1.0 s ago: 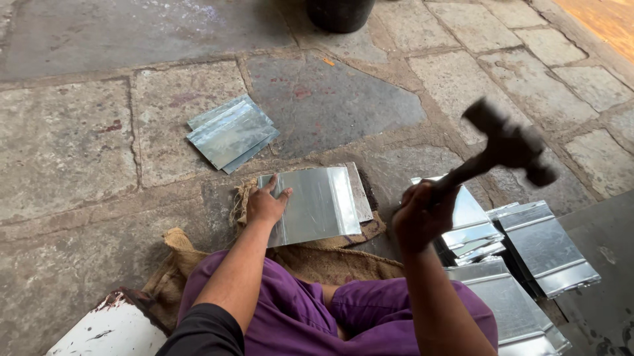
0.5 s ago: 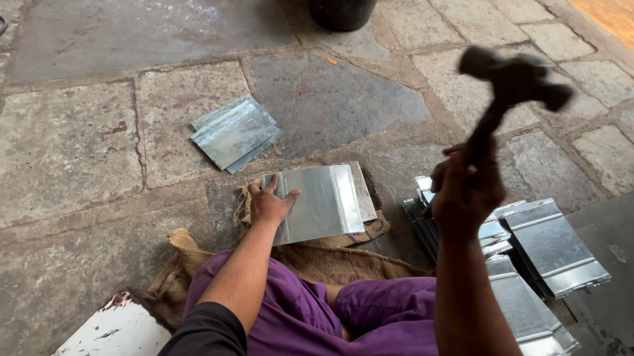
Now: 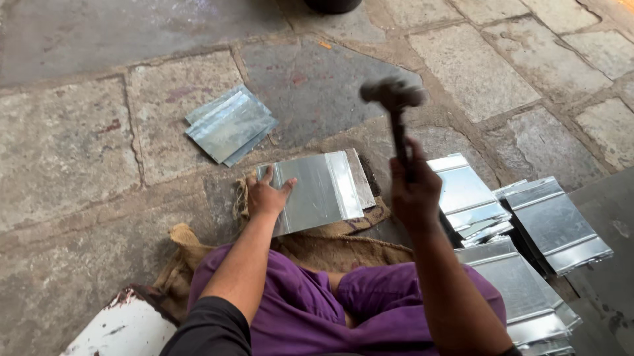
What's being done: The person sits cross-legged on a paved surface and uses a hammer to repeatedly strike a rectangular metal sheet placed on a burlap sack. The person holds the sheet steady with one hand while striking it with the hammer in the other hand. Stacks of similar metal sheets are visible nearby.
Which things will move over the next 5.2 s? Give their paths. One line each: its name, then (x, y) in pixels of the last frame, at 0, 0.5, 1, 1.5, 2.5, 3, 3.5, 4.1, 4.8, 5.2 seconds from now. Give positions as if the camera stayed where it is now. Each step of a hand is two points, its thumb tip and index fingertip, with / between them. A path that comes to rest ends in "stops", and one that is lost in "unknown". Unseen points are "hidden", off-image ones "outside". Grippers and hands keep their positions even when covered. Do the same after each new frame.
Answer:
ball-peen hammer: (395, 114) (374, 136) (365, 153) (357, 167) (413, 161) (474, 161) (545, 125) (474, 142) (399, 172) (453, 125)
left hand: (295, 181)/(268, 166) (296, 181)/(269, 165) (292, 181)/(266, 165) (298, 182)/(268, 166) (297, 181)/(269, 165) (297, 181)/(270, 164) (298, 183)/(265, 165) (298, 184)/(253, 163) (299, 184)/(257, 164) (299, 181)/(259, 162)
right hand: (395, 163)/(406, 144) (382, 176)/(391, 159) (372, 187)/(379, 174) (365, 195)/(363, 193) (393, 190)/(409, 172) (407, 183)/(417, 162) (474, 167)/(487, 146) (433, 182)/(443, 161) (388, 195)/(395, 180) (425, 172)/(441, 147)

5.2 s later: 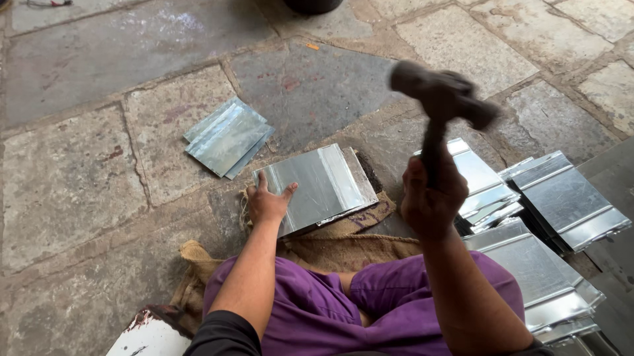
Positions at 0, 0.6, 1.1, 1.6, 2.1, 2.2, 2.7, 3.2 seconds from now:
ball-peen hammer: (438, 117) (451, 139) (431, 120) (392, 147) (367, 161) (415, 138) (392, 146) (386, 154)
left hand: (297, 187)/(257, 172) (294, 187)/(256, 172) (294, 186)/(257, 172) (292, 186)/(258, 173) (288, 185)/(253, 173) (288, 185)/(255, 172) (285, 185)/(253, 172) (282, 183)/(250, 172)
right hand: (415, 167)/(429, 140) (409, 179)/(421, 155) (416, 172)/(421, 149) (390, 181)/(388, 175) (374, 192)/(375, 185) (405, 184)/(403, 168) (393, 186)/(394, 169) (386, 192)/(386, 178)

